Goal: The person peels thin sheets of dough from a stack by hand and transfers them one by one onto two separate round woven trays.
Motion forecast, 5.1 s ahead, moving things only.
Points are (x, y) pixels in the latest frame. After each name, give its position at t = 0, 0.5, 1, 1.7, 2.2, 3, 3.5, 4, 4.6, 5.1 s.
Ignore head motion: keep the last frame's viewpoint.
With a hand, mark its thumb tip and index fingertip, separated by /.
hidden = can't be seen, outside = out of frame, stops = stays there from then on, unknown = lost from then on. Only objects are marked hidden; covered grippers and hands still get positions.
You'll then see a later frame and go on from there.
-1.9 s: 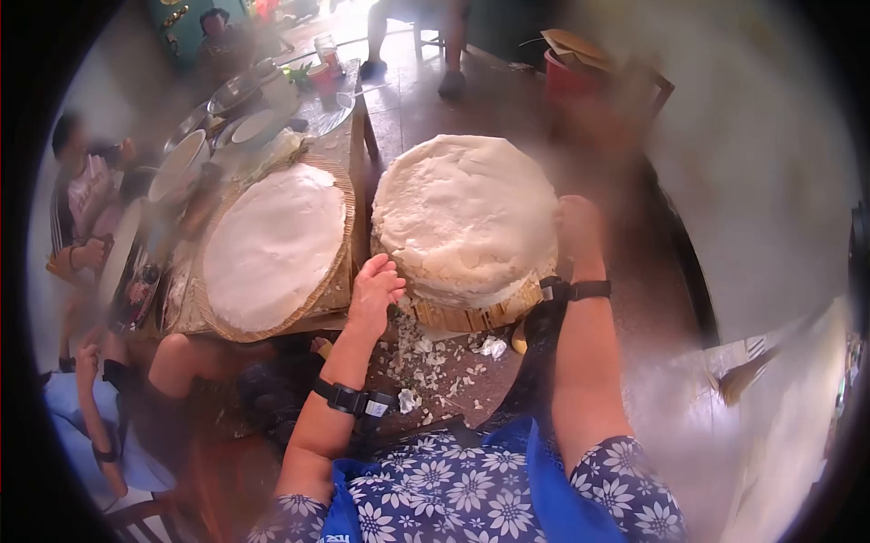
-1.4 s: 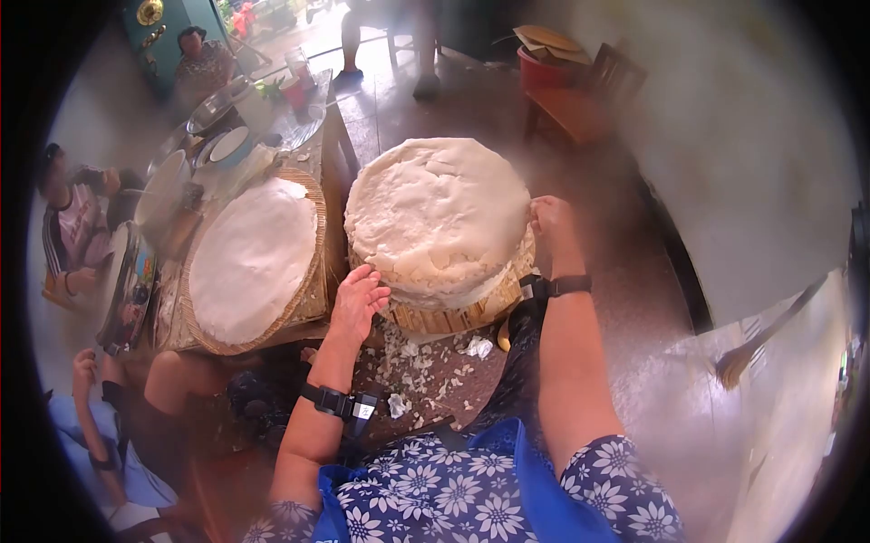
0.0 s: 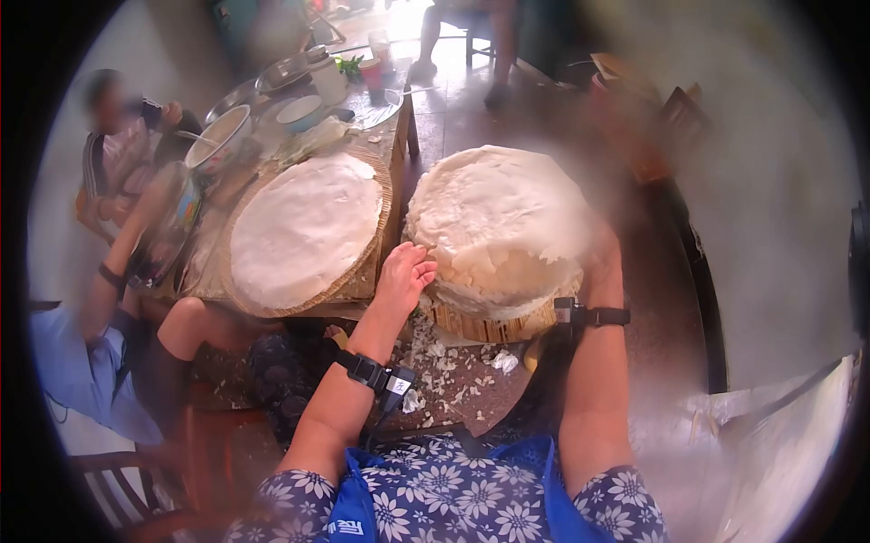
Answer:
round cream dough sheet: (499, 221) (501, 220) (504, 213) (297, 204) (298, 230) stops
left hand: (419, 248)/(416, 242) (427, 238)/(421, 234) (442, 183)/(437, 186) (211, 208)/(208, 209) (230, 250)/(229, 248) (237, 258)/(228, 247) (237, 258)/(226, 248) (229, 263)/(222, 254) (306, 239)/(308, 225) (423, 281)/(414, 264)
right hand: (586, 210)/(574, 203) (586, 213)/(580, 207) (587, 215)/(586, 202) (394, 186)/(388, 174) (363, 222)/(363, 222) (371, 225)/(376, 227) (369, 224)/(375, 226) (463, 207)/(463, 207) (587, 230)/(582, 230) (588, 235)/(589, 233)

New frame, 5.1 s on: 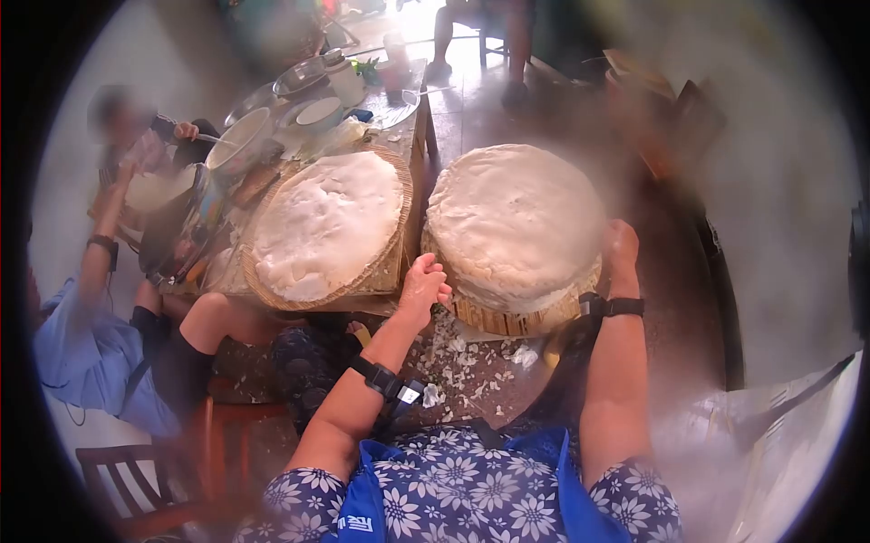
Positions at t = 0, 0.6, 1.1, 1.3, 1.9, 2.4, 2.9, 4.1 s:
torn white dough sheet: (156, 209) (156, 209) (156, 209) (156, 209) (156, 209) (156, 209) (156, 209) (299, 232)
left hand: (443, 275)/(434, 258) (444, 259)/(440, 249) (471, 234)/(466, 234) (473, 224)/(470, 222) (475, 242)/(470, 236) (401, 271)/(404, 256) (261, 302)/(258, 295) (251, 286)/(249, 279)

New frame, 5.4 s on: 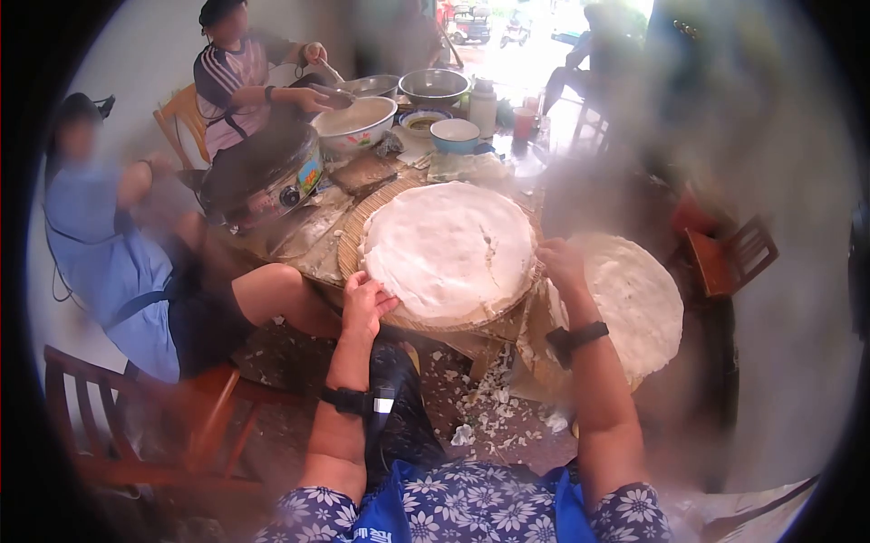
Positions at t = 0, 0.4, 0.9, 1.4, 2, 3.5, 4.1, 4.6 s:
round cream dough sheet: (620, 303) (620, 303) (620, 303) (620, 303) (621, 301) (472, 227) (449, 252) (450, 253)
left hand: (379, 281)/(374, 271) (373, 283)/(352, 267) (529, 292)/(524, 261) (578, 319)/(588, 293) (568, 337)/(559, 330) (405, 257)/(399, 244) (375, 273)/(359, 259) (376, 274)/(365, 259)
right hand: (539, 248)/(540, 249) (647, 289)/(644, 286) (685, 310)/(682, 308) (690, 337)/(685, 338) (683, 322)/(683, 318) (566, 239)/(564, 227) (526, 257)/(522, 247) (527, 258)/(535, 251)

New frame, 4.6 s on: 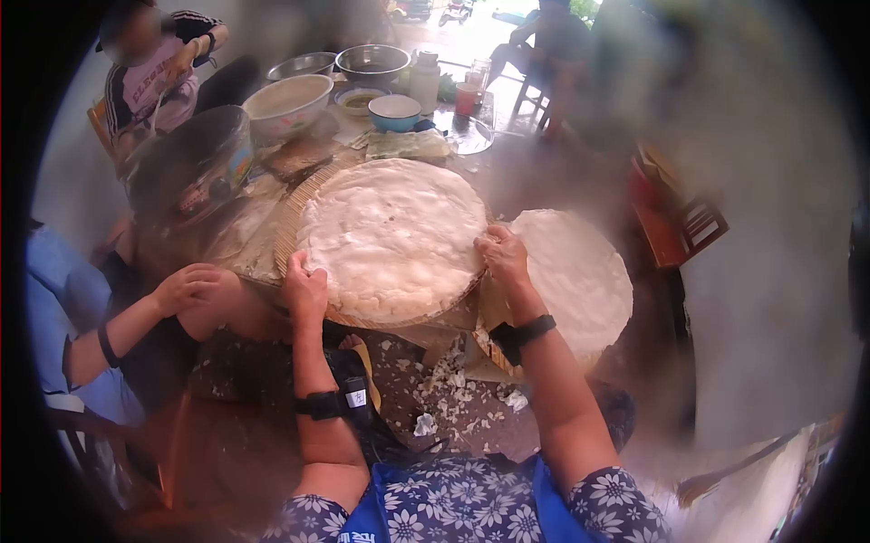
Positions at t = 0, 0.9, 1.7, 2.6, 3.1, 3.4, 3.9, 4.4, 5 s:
round white dough sheet: (571, 280) (571, 280) (571, 280) (571, 280) (573, 284) (573, 284) (579, 278) (578, 282) (593, 281)
left hand: (317, 270)/(304, 254) (319, 273)/(307, 257) (327, 272)/(305, 249) (514, 309)/(502, 291) (516, 299)/(507, 286) (516, 289)/(514, 280) (547, 258)/(545, 252) (543, 280)/(542, 271) (565, 278)/(556, 254)
right hand: (479, 241)/(485, 232) (479, 242)/(486, 232) (578, 268)/(578, 265) (637, 305)/(634, 303) (626, 308)/(625, 307) (627, 307)/(623, 305) (631, 305)/(629, 307) (633, 305)/(628, 310) (651, 302)/(650, 297)

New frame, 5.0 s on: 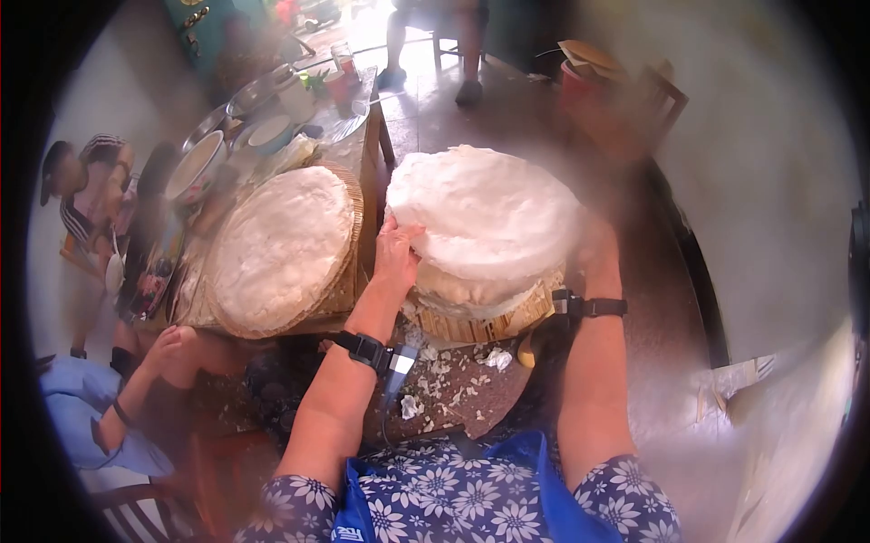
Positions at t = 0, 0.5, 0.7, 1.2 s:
round white dough sheet: (484, 213) (503, 142) (477, 174) (478, 223)
left hand: (423, 226)/(414, 203) (425, 144)/(429, 125) (406, 219)/(408, 208) (412, 266)/(411, 268)
right hand: (579, 211)/(577, 206) (603, 187)/(596, 172) (586, 194)/(586, 184) (565, 212)/(568, 200)

